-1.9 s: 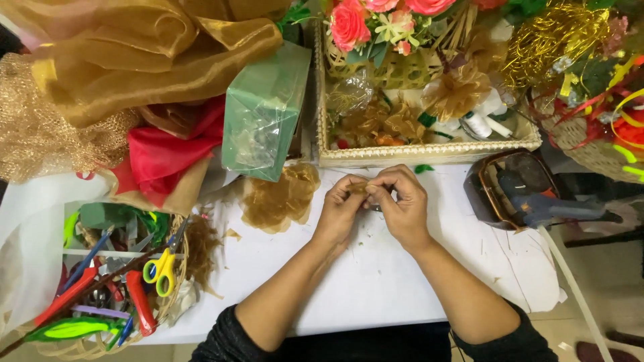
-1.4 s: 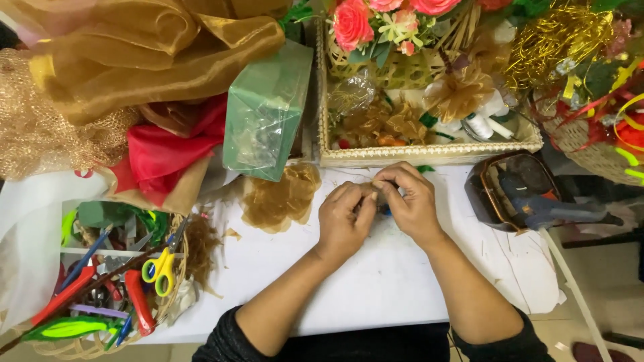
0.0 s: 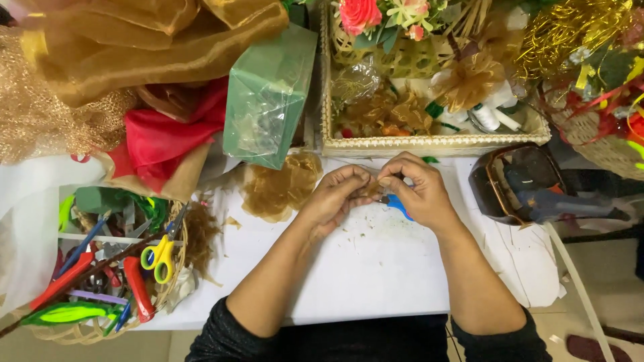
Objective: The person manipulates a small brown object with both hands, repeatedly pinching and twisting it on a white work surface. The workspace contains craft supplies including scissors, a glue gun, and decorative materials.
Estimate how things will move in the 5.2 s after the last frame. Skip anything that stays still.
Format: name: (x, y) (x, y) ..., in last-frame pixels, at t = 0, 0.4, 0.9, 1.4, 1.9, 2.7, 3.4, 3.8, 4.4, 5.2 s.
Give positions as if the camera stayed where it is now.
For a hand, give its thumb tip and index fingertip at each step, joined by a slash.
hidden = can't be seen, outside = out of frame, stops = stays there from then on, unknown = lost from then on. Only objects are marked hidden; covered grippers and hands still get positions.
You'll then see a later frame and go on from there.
small golden-brown organza piece: (372, 187) (373, 188) (377, 191) (376, 191) (379, 192) (383, 204) (380, 208) (376, 196) (379, 191) (378, 188)
left hand: (368, 175)/(373, 180) (375, 183)/(378, 183) (377, 190)/(377, 184) (383, 188)/(382, 184) (378, 190)/(376, 189) (387, 198)/(389, 198) (389, 205)/(389, 201) (384, 195)/(383, 192) (379, 185)/(383, 186) (381, 186)/(384, 185)
right hand: (381, 176)/(381, 178) (376, 183)/(379, 180) (379, 189)/(377, 173) (378, 187)/(374, 174) (381, 187)/(378, 171) (389, 176)/(387, 175) (384, 174)/(379, 164) (380, 187)/(381, 184) (383, 178)/(385, 181) (393, 169)/(382, 162)

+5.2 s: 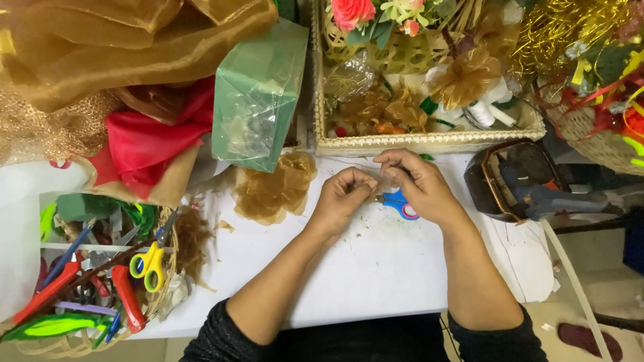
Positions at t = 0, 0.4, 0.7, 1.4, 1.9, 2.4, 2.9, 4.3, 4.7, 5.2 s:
left hand: (377, 186)/(380, 185) (367, 179)/(370, 180) (368, 181)/(370, 183) (371, 180)/(372, 183) (372, 177)/(373, 175) (368, 178)/(370, 173) (365, 185)/(367, 179) (363, 171)/(366, 171) (370, 178)/(376, 180) (369, 180)/(372, 182)
right hand: (389, 168)/(378, 162) (380, 186)/(376, 172) (373, 192)/(371, 184) (375, 183)/(374, 182) (375, 177)/(373, 178) (377, 176)/(376, 175) (374, 182)/(373, 186) (378, 188)/(380, 187) (386, 181)/(376, 166) (382, 180)/(379, 177)

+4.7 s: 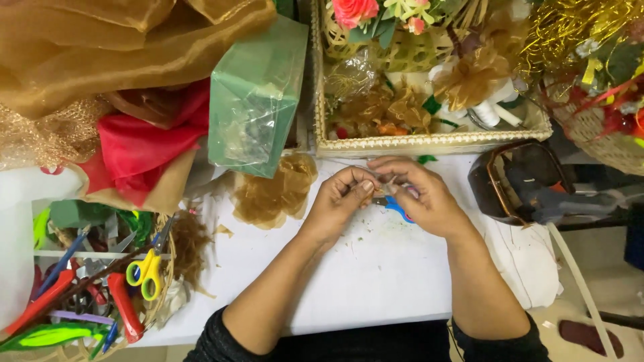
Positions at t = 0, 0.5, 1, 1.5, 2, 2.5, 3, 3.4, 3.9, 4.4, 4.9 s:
small golden-brown organza piece: (379, 188) (372, 192) (364, 182) (380, 197) (384, 199) (369, 188) (369, 189) (371, 187) (372, 188) (378, 191) (373, 188)
left hand: (371, 182)/(377, 184) (370, 185)/(373, 187) (357, 171)/(361, 173) (379, 189)/(380, 189) (382, 200)/(386, 197) (363, 179)/(367, 178) (367, 179)/(370, 180) (366, 178)/(370, 179) (371, 182)/(375, 181) (373, 183)/(374, 179) (368, 180)/(371, 176)
right hand: (388, 185)/(377, 170) (384, 184)/(380, 181) (379, 190)/(377, 190) (390, 175)/(388, 176) (382, 174)/(378, 178) (381, 184)/(378, 180) (376, 191)/(372, 195) (379, 188)/(374, 192) (387, 180)/(377, 180) (382, 185)/(385, 175) (382, 184)/(382, 181)

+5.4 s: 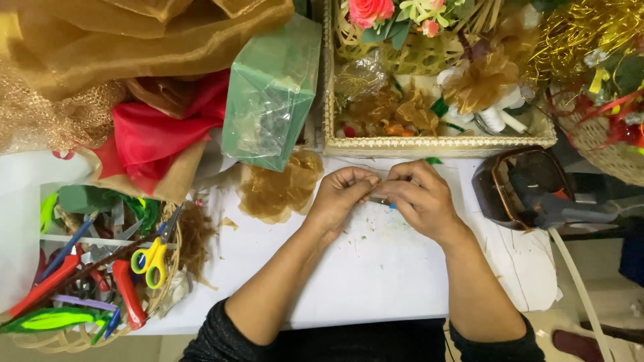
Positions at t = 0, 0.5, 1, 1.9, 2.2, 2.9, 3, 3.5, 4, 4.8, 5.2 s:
small golden-brown organza piece: (375, 188) (380, 185) (382, 190) (375, 188) (375, 186) (377, 188) (375, 189) (374, 187) (382, 195) (380, 191) (385, 197)
left hand: (375, 181)/(378, 178) (381, 181)/(383, 176) (379, 184)/(382, 181) (375, 183)/(377, 181) (373, 180)/(373, 181) (376, 180)/(377, 179) (375, 180)/(376, 178) (370, 178)/(372, 177) (382, 187)/(384, 187) (376, 183)/(377, 182) (383, 192)/(384, 191)
right hand: (386, 186)/(379, 191) (386, 181)/(383, 183) (387, 177)/(387, 177) (381, 180)/(377, 185) (382, 182)/(378, 184) (387, 181)/(384, 185) (387, 181)/(384, 184) (389, 180)/(387, 183) (397, 168)/(392, 170) (404, 162)/(403, 165) (408, 160)/(409, 162)

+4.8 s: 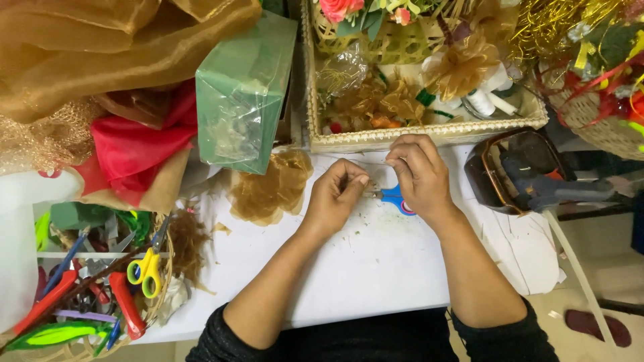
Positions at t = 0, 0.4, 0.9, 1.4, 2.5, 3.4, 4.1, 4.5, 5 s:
right hand: (390, 155)/(390, 158) (394, 152)/(395, 154) (395, 149)/(386, 144) (382, 178)/(383, 170) (376, 178)/(375, 179) (375, 177)/(374, 178) (374, 173)/(384, 166) (372, 168)/(368, 169) (377, 168)/(374, 178)

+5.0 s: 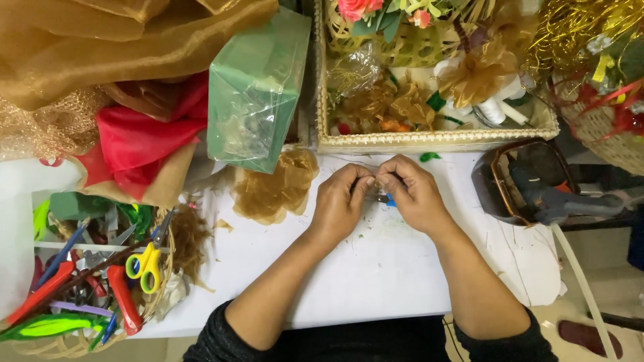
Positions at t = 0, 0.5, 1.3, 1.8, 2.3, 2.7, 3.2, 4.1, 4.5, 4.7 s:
left hand: (371, 176)/(370, 182) (369, 176)/(372, 178) (368, 182)/(368, 176) (372, 180)/(372, 180) (369, 183)/(366, 189) (364, 181)/(361, 182) (356, 175)/(360, 178) (354, 171)/(357, 172) (357, 174)/(362, 173) (361, 177)/(364, 176)
right hand: (384, 171)/(381, 181) (380, 173)/(378, 179) (380, 172)/(377, 174) (378, 172)/(377, 176) (376, 176)/(372, 181) (371, 177)/(370, 181) (374, 174)/(373, 178) (376, 176)/(372, 168) (377, 174)/(371, 169) (372, 181)/(371, 175)

